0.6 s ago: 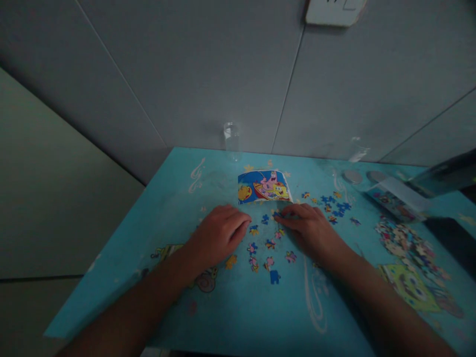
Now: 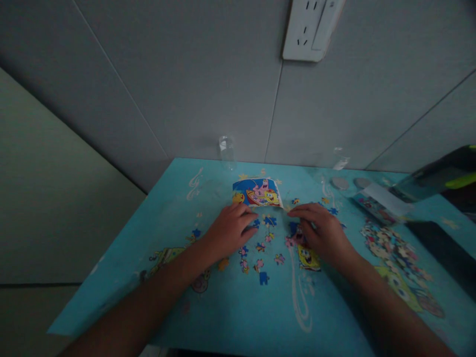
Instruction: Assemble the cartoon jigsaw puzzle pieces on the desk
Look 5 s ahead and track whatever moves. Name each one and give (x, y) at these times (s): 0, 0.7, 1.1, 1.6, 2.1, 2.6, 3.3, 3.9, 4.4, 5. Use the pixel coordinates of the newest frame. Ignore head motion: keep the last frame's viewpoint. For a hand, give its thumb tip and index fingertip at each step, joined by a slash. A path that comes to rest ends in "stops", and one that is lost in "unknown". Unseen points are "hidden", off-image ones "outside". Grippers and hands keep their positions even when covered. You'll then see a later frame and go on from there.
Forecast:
small blue jigsaw piece: (257, 224) (260, 223) (260, 222) (261, 223) (254, 228) (253, 230) (254, 228) (269, 232) (272, 228) (272, 228)
left hand: (256, 230)/(259, 220) (259, 228)/(257, 222) (261, 229)/(257, 225) (264, 229)/(259, 222) (251, 227)/(261, 221) (257, 234)/(257, 228) (252, 231)/(259, 225) (268, 235)/(276, 229) (271, 229)/(276, 223) (272, 230)/(272, 226)
right hand: (302, 220)/(287, 217) (292, 232)/(281, 231) (288, 233)/(277, 233) (286, 233)/(274, 233) (286, 234)/(275, 233) (286, 233)/(276, 233) (287, 233)/(276, 232) (286, 232)/(275, 229) (281, 231)/(275, 228) (278, 232)/(278, 230)

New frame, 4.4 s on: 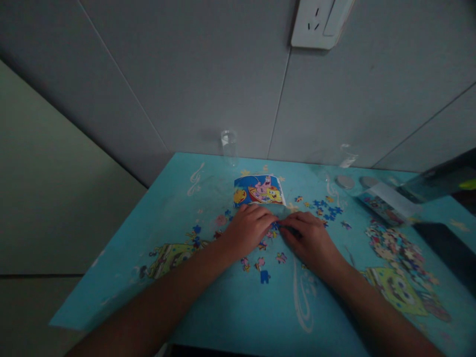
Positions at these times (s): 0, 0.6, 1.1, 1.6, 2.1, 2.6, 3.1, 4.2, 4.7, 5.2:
small blue jigsaw piece: (274, 226) (274, 226) (275, 224) (275, 225) (276, 227) (286, 219) (279, 237) (292, 218) (280, 246) (270, 297)
left hand: (273, 227)/(278, 221) (274, 227)/(275, 224) (272, 229)/(277, 227) (272, 230)/(277, 227) (265, 224)/(277, 217) (241, 208)/(259, 202) (215, 197)/(231, 191) (234, 214)/(244, 214) (214, 198)/(225, 197) (203, 190)/(213, 188)
right hand: (283, 229)/(277, 226) (280, 230)/(280, 228) (282, 229)/(277, 226) (281, 229)/(277, 226) (283, 230)/(282, 231) (294, 222)/(291, 220) (286, 240)/(279, 235) (299, 220)/(296, 217) (289, 246)/(283, 244) (282, 292)/(272, 299)

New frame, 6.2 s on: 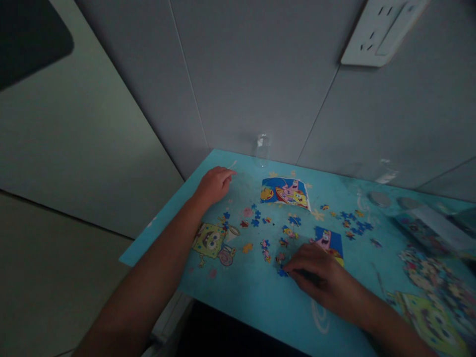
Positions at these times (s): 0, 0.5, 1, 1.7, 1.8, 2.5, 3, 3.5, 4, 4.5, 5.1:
small blue jigsaw piece: (282, 272) (277, 278) (274, 281) stops
left hand: (227, 179)/(237, 175) (229, 181)/(238, 181) (229, 184)/(237, 183) (231, 186)/(241, 183) (231, 186)/(241, 184) (233, 186)/(241, 185) (235, 187)/(244, 186) stops
right hand: (292, 274)/(284, 274) (287, 283)/(278, 282) (283, 292)/(277, 288) (285, 290)/(280, 287) (285, 288)/(281, 286) (287, 284)/(283, 284) (291, 268)/(286, 268) (308, 241)/(301, 237) (300, 251)/(286, 240) (290, 275)/(284, 266) (288, 277)/(283, 268)

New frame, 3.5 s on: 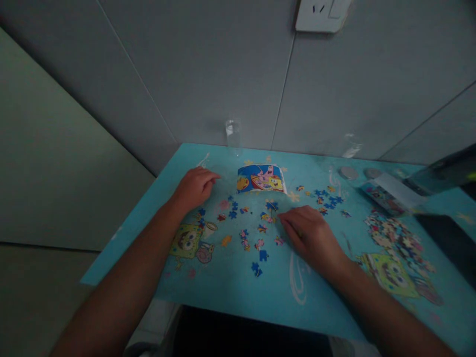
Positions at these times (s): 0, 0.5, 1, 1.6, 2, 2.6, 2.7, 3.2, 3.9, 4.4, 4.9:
blue jigsaw edge piece: (263, 256) (263, 256) (263, 255) (263, 256) (263, 237) (266, 227) (266, 227) (264, 224) (263, 221) (257, 212) (252, 205)
left hand: (211, 181)/(221, 180) (211, 181)/(221, 180) (211, 182)/(222, 180) (212, 182)/(222, 181) (234, 196)/(246, 192) (268, 235)/(267, 226) (267, 234)/(267, 225) (266, 233)/(265, 222) (265, 231)/(262, 220) (259, 218)/(257, 211) (253, 209)/(254, 203)
right hand: (284, 223)/(278, 221) (277, 235)/(264, 226) (268, 259)/(262, 252) (267, 262)/(262, 254) (270, 239)/(265, 237) (272, 226)/(272, 225) (272, 227)/(271, 225) (274, 226)/(270, 225) (275, 224)/(270, 225) (282, 219)/(276, 216) (291, 221)/(273, 207)

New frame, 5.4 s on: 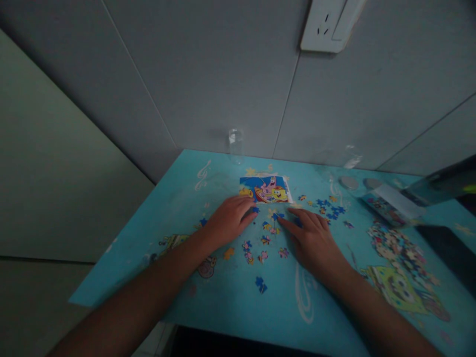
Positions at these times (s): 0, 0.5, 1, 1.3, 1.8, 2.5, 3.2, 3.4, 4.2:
blue jigsaw edge piece: (254, 210) (255, 210) (255, 212) (256, 213) (257, 213) (258, 214) (262, 215) stops
small blue jigsaw piece: (261, 285) (261, 285) (260, 283) (262, 281) (277, 236) (280, 228) (268, 215) stops
left hand: (257, 215)/(258, 207) (256, 215)/(259, 206) (257, 218)/(258, 209) (257, 218)/(259, 209) (259, 218)/(260, 210) (260, 219)/(261, 211) (263, 220)/(266, 213) (264, 221)/(264, 214) (262, 219)/(263, 216)
right hand: (296, 233)/(280, 219) (271, 266)/(264, 262) (264, 294)/(259, 286) (265, 287)/(261, 283) (281, 239)/(275, 232) (285, 231)/(279, 217) (274, 217)/(270, 211) stops

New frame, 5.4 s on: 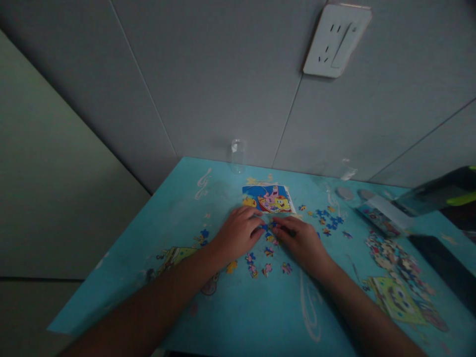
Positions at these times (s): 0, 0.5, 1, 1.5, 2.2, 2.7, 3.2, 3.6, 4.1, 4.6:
blue jigsaw edge piece: (263, 226) (264, 228) (265, 228) (264, 228) (268, 229) stops
small blue jigsaw piece: (271, 226) (269, 230) (271, 229) (269, 229) (283, 230) (282, 230) (278, 231) stops
left hand: (264, 231)/(266, 226) (264, 231)/(266, 226) (264, 231)/(265, 226) (264, 232)/(266, 226) (264, 232)/(266, 227) (264, 231)/(267, 225) (263, 232)/(271, 230) (266, 234)/(271, 232) stops
right hand: (275, 229)/(269, 220) (276, 233)/(269, 232) (277, 229)/(272, 227) (272, 231)/(269, 227) (287, 235)/(283, 225) (286, 233)/(284, 227) (282, 234)/(281, 229) stops

